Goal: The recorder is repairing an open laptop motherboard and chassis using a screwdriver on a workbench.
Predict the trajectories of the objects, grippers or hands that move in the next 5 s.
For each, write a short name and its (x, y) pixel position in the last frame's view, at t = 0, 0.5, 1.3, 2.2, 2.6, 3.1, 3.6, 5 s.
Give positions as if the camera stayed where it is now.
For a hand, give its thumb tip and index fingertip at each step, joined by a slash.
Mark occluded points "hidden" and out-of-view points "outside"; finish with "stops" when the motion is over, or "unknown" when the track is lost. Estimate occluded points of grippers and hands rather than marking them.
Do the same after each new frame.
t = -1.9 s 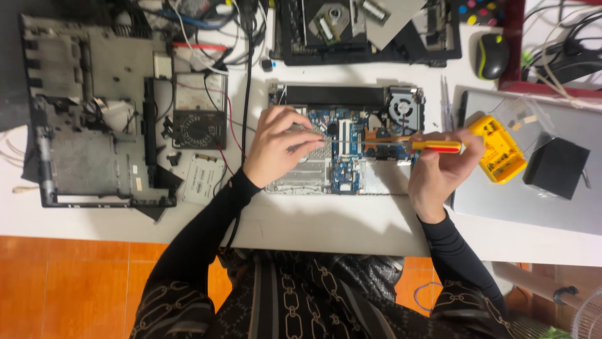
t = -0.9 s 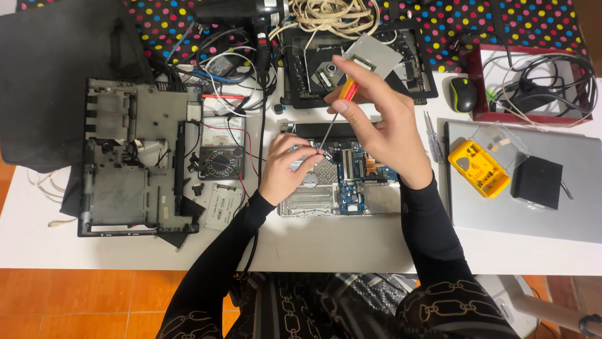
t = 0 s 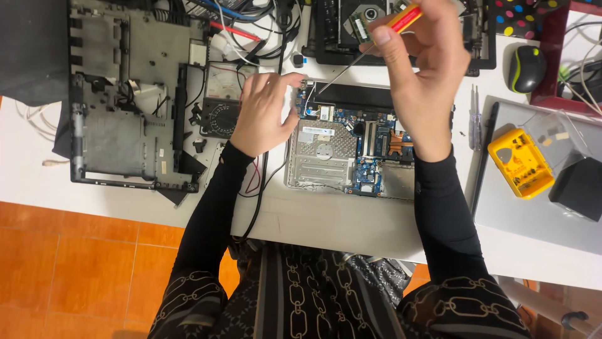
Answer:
red and yellow screwdriver: (373, 47) (337, 52) (332, 55) (326, 50) (313, 43) (313, 53) stops
right hand: (379, 31)/(406, 2) (335, 44)/(348, 19) (330, 47)/(341, 25) (331, 45)/(338, 10) (302, 44)/(314, 8) (305, 52)/(302, 16) (310, 53)/(304, 14) (308, 53)/(299, 15)

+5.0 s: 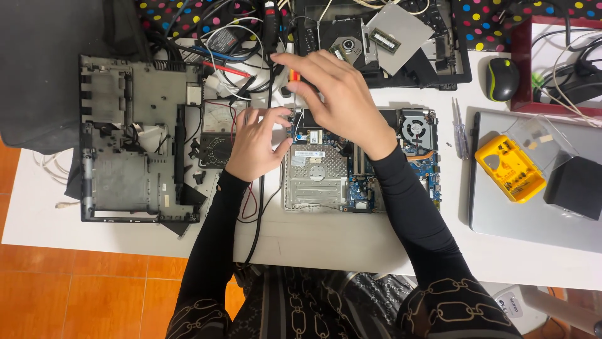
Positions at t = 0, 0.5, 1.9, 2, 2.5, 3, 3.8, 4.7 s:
red and yellow screwdriver: (294, 86) (296, 88) (292, 87) (292, 87) (291, 86) (293, 85) (293, 80) (449, 64)
right hand: (290, 88)/(278, 58) (287, 90)/(275, 60) (290, 90)/(276, 61) (291, 90)/(277, 61) (290, 89)/(280, 57) (291, 86)/(281, 61) (291, 78)/(290, 55) (481, 54)/(489, 46)

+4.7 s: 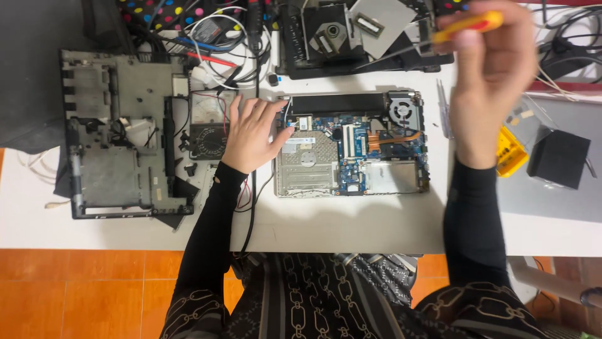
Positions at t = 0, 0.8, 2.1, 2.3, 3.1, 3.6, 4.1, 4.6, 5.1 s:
red and yellow screwdriver: (435, 40) (523, 91) (510, 94) (509, 93) (534, 96) (535, 96) (529, 96) (523, 84) (507, 94)
left hand: (290, 130)/(284, 102) (291, 129)/(288, 104) (292, 134)/(288, 119) (292, 134)/(289, 120) (260, 125)/(267, 117) (273, 124)/(275, 108) (299, 148)/(301, 123) (327, 153)/(323, 128) (340, 172)/(334, 146)
right hand: (466, 27)/(473, 19) (561, 98)/(549, 91) (551, 105)/(528, 102) (551, 102)/(529, 102) (575, 107)/(563, 99) (574, 105)/(563, 100) (566, 103)/(558, 95) (555, 90)/(550, 79) (557, 88)/(566, 70)

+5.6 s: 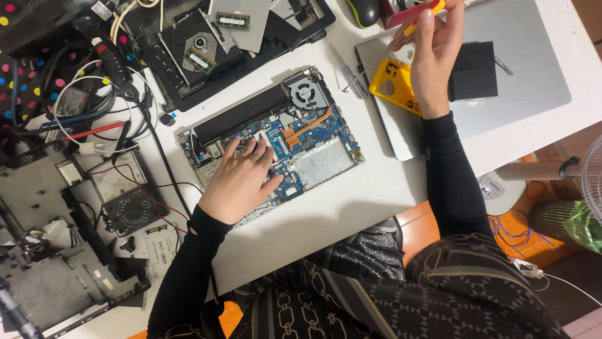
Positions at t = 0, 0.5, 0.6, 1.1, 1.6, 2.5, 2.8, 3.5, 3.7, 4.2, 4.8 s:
left hand: (279, 176)/(266, 147) (279, 177)/(268, 148) (279, 178)/(268, 149) (282, 179)/(268, 148) (282, 179)/(269, 148) (282, 179)/(269, 148) (282, 180)/(269, 148) (282, 180)/(269, 148) (282, 179)/(269, 148) (282, 180)/(269, 149) (297, 199)/(282, 161)
right hand: (425, 17)/(424, 11) (423, 18)/(421, 13) (424, 17)/(422, 14) (424, 17)/(423, 8) (427, 20)/(427, 6) (427, 21)/(421, 10) (431, 20)/(428, 7) (425, 21)/(416, 24) (425, 27)/(414, 22) (427, 29)/(413, 23) (434, 28)/(418, 19)

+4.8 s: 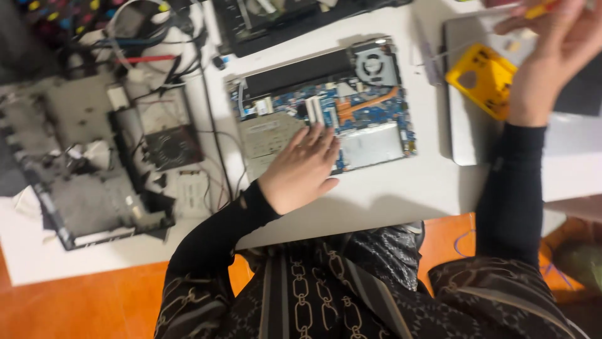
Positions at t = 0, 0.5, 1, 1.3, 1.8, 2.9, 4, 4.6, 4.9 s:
red and yellow screwdriver: (508, 21) (517, 24) (510, 28) (508, 28) (516, 26) (313, 49) (261, 79) (244, 89) (237, 91)
left hand: (336, 178)/(330, 136) (335, 180)/(330, 140) (336, 181)/(333, 142) (336, 180)/(334, 141) (336, 180)/(334, 141) (265, 117)/(259, 89) (265, 115)/(259, 100) stops
right hand: (566, 19)/(546, 3) (573, 12)/(550, 6) (566, 19)/(560, 1) (558, 12)/(544, 9) (571, 8)/outside (328, 33)/(336, 12) (255, 74)/(257, 43) (238, 89)/(228, 77) (229, 98)/(218, 71)

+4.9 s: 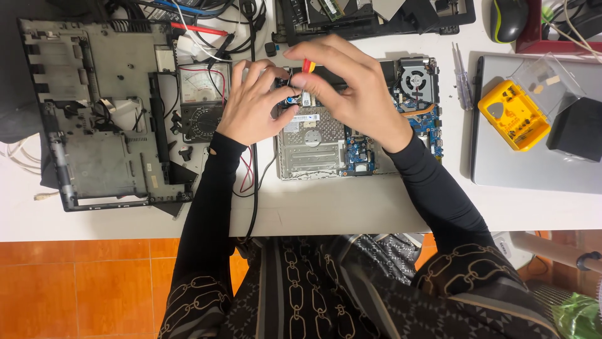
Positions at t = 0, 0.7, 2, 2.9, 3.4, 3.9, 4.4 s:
red and yellow screwdriver: (306, 75) (308, 73) (287, 78) (288, 74) (291, 75) stops
left hand: (295, 109)/(294, 94) (294, 107)/(292, 92) (291, 104)/(285, 88) (289, 104)/(282, 88) (289, 103)/(281, 84) (288, 103)/(280, 81) (288, 104)/(280, 89)
right hand: (294, 81)/(293, 52) (295, 85)/(288, 56) (289, 78)/(258, 55) (297, 84)/(263, 61) (289, 86)/(264, 61) (283, 100)/(266, 79) (286, 90)/(266, 70)

